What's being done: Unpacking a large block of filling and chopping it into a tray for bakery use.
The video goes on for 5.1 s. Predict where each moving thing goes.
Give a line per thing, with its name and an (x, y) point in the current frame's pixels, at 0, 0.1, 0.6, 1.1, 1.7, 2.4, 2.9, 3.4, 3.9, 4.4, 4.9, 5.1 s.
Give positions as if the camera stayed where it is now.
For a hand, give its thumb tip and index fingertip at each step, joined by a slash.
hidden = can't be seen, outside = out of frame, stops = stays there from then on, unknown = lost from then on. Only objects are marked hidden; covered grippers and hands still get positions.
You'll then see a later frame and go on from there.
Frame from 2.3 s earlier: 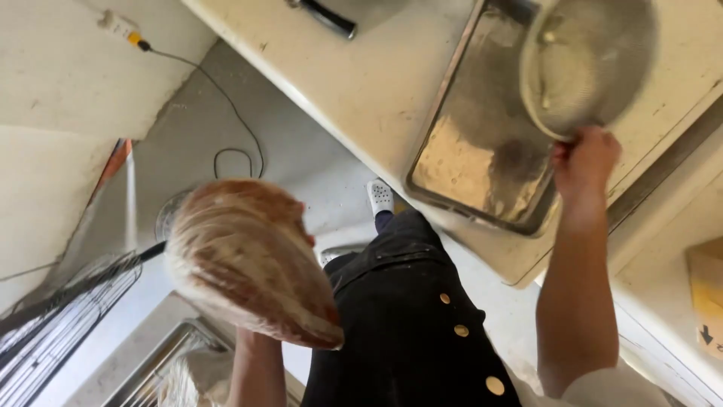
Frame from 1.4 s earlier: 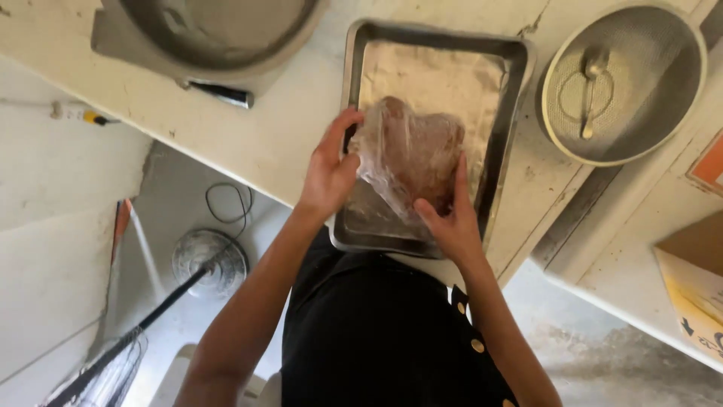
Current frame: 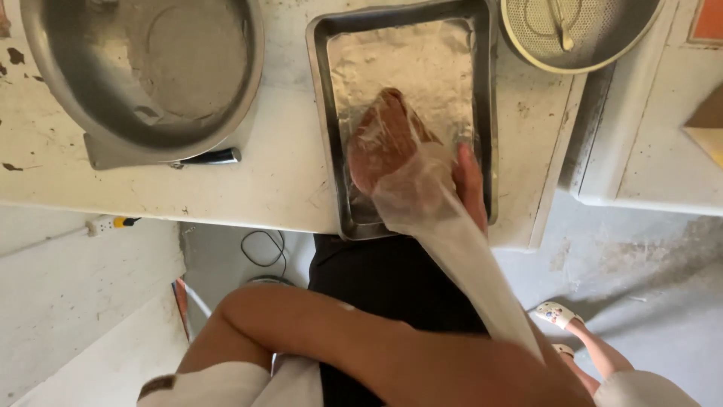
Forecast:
large reddish-brown block of filling: (393, 153) (392, 145) (393, 172) (393, 153) (389, 160) (400, 130) (391, 136) (390, 157) (368, 160) (391, 158) (390, 163) (398, 171)
clear plastic bag: (450, 237) (447, 235) (499, 201) outside (550, 8) stops
stained plastic wrapper: hidden hidden (390, 169) (393, 150) (390, 160) (387, 140) (387, 139) (384, 160) (361, 171) (369, 167) (374, 171) (377, 166)
left hand: (527, 368)/(555, 336) (538, 353)/(565, 320) outside/(581, 376) (386, 173)/(364, 145) (370, 159)/(369, 145) (353, 135)/(362, 144) (380, 146)/(372, 141) (347, 199)/(342, 192) (348, 175)/(339, 186) (333, 191)/(325, 197) (354, 181)/(351, 180) (350, 175)/(341, 180)
right hand: (418, 228)/(427, 190) (416, 229)/(423, 193) (486, 195)/(485, 181) outside (456, 116)/(459, 98) (427, 102)/(435, 85) (394, 152)/(391, 123) (497, 101)/(494, 87) (379, 165)/(364, 136) (486, 53)/(477, 59) (387, 118)/(361, 109) (388, 109)/(378, 106)

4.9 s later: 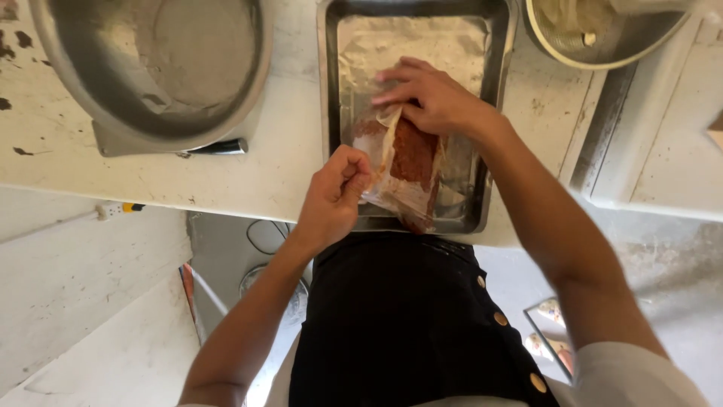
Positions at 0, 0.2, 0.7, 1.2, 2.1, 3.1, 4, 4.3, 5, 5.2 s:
large reddish-brown block of filling: (404, 153) (409, 163) (454, 129) (430, 111) (385, 147) (416, 158) stops
stained plastic wrapper: (386, 158) (388, 154) (459, 79) (407, 144) (407, 162) (460, 73) (490, 26) (485, 49) (479, 89) (469, 101)
left hand: (367, 174)/(364, 173) (363, 169)/(354, 174) (433, 83)/(435, 33) (374, 130)/(386, 96) (368, 133)/(373, 129) (423, 54)/(418, 77) outside/(424, 3) (423, 87)/(415, 67) (430, 124)/(431, 84) (422, 118)/(422, 78)
right hand: (403, 106)/(376, 96) (404, 96)/(394, 93) (482, 45)/(474, 51) (437, 168)/(431, 173) (450, 145)/(456, 151) (496, 52)/(511, 55) (533, 28)/(517, 18) (536, 54)/(528, 32) (471, 98)/(478, 70) (463, 108)/(465, 81)

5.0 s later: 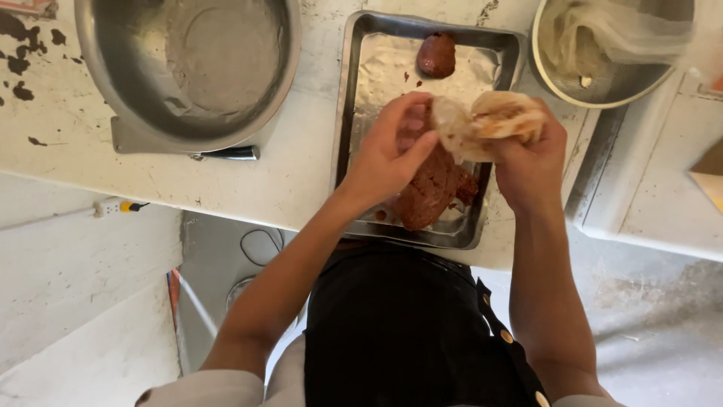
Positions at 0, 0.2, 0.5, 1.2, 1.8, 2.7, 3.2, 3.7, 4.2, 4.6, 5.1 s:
rectangular metal tray: (427, 129) (427, 129) (427, 129) (427, 129) (427, 129) (427, 129) (427, 129) (427, 129) (427, 129) (427, 129) (395, 60)
stained plastic wrapper: (488, 122) (479, 132) (449, 138) (509, 179) (529, 190) (572, 265) (372, 179) outside hidden hidden hidden
left hand: (443, 150)/(445, 115) (436, 145)/(437, 110) (432, 142)/(443, 123) (463, 167)/(473, 148) (512, 242)/(532, 207) (561, 234)/(575, 193) (377, 211)/(368, 181) (209, 406)/(199, 404) outside (249, 288)/(237, 279) (303, 150)/(300, 151)
right hand: (481, 130)/(487, 106) (473, 139)/(475, 114) (447, 154)/(463, 121) (490, 185)/(506, 167) (519, 193)/(528, 180) (611, 280)/(581, 238) (379, 203)/(369, 166) (295, 290)/(287, 286) (325, 281)/(323, 275) (299, 234)/(293, 225) (579, 9)/(567, 2)

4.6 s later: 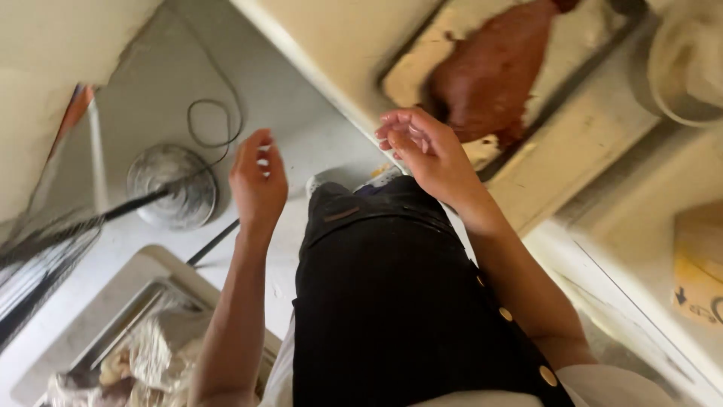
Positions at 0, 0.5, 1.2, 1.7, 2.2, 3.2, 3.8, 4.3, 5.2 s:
rectangular metal tray: (503, 70) (583, 63) (572, 25) stops
clear plastic bag: (695, 57) (695, 57) outside (685, 67) (668, 108) (611, 128) (586, 61) (596, 22) (105, 8)
left hand: (271, 149)/(263, 132) (413, 59)/(404, 59) outside (600, 89)/(641, 44) (630, 119)/(709, 54) (554, 123)/(568, 140) outside (578, 45)/outside outside
right hand: (395, 140)/(387, 126) outside outside (656, 151)/outside (633, 142)/(647, 123) (686, 96)/(663, 93) (547, 109)/(554, 93) (530, 154)/(509, 157) outside

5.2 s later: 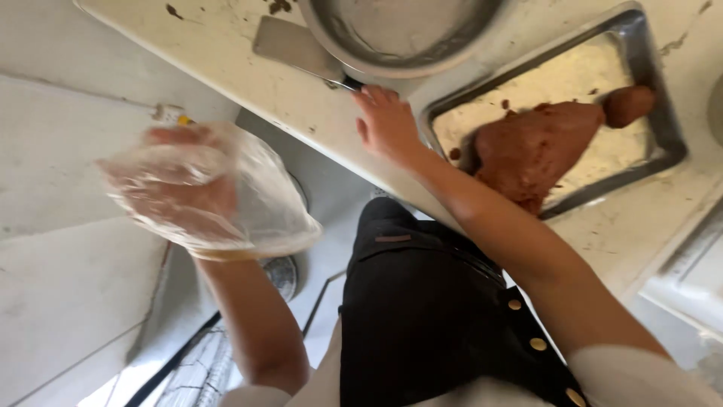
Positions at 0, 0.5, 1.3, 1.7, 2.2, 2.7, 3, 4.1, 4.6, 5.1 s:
large reddish-brown block of filling: (533, 149) (533, 149) (533, 149) (669, 190) (704, 173) (678, 177) (671, 179) (635, 181) (644, 185) (642, 185)
clear plastic bag: (215, 190) (285, 177) (448, 205) (511, 198) (524, 186) (517, 178) (516, 177) (504, 177) (512, 175) (507, 179)
black-handled cleaver: (311, 57) (356, 103) outside outside (668, 157) (674, 149) (625, 160) (639, 160) (615, 168) (679, 160)
left hand: (167, 186)/(181, 147) (210, 139)/(272, 99) (503, 203)/(477, 160) (550, 196)/(525, 147) (570, 190)/(555, 139) (564, 191)/(551, 135) (561, 197)/(553, 140) (547, 193)/(543, 139) (553, 198)/(546, 142) (555, 197)/(545, 138)
right hand: (362, 122)/(360, 96) (404, 172)/(404, 149) (709, 290)/(693, 278) (679, 244)/(676, 243) (645, 207)/(652, 205) (637, 209)/(644, 211) (620, 216)/(629, 209) (641, 206)/(646, 210) (623, 218)/(625, 216) (641, 215)/(647, 210)

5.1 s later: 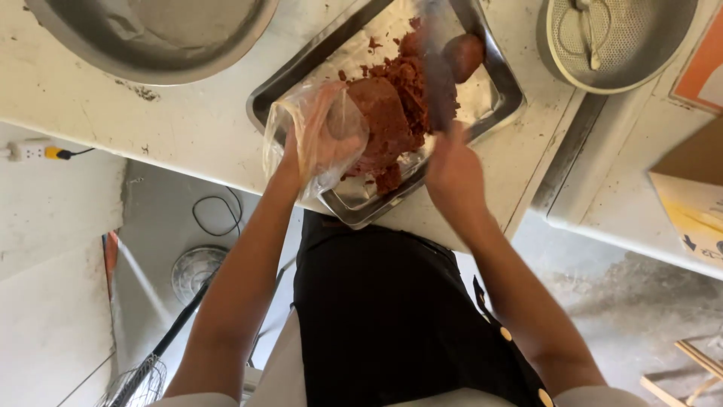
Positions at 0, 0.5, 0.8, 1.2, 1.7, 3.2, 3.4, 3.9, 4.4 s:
clear plastic bag: (314, 138) (310, 134) (315, 134) (308, 130) (306, 136) (315, 126) (314, 122) (317, 123) (320, 133)
black-handled cleaver: (436, 74) (411, 76) (408, 80) (405, 81) (474, 43) (433, 113) (476, 81) (544, 78) (417, 84)
right hand: (444, 136)/(454, 128) (442, 122)/(455, 123) (440, 123)/(452, 129) (439, 124)/(453, 126) (483, 101)/(497, 108) (451, 151)/(462, 161) (446, 156)/(453, 155) (441, 145)/(446, 141) (447, 140)/(457, 146)

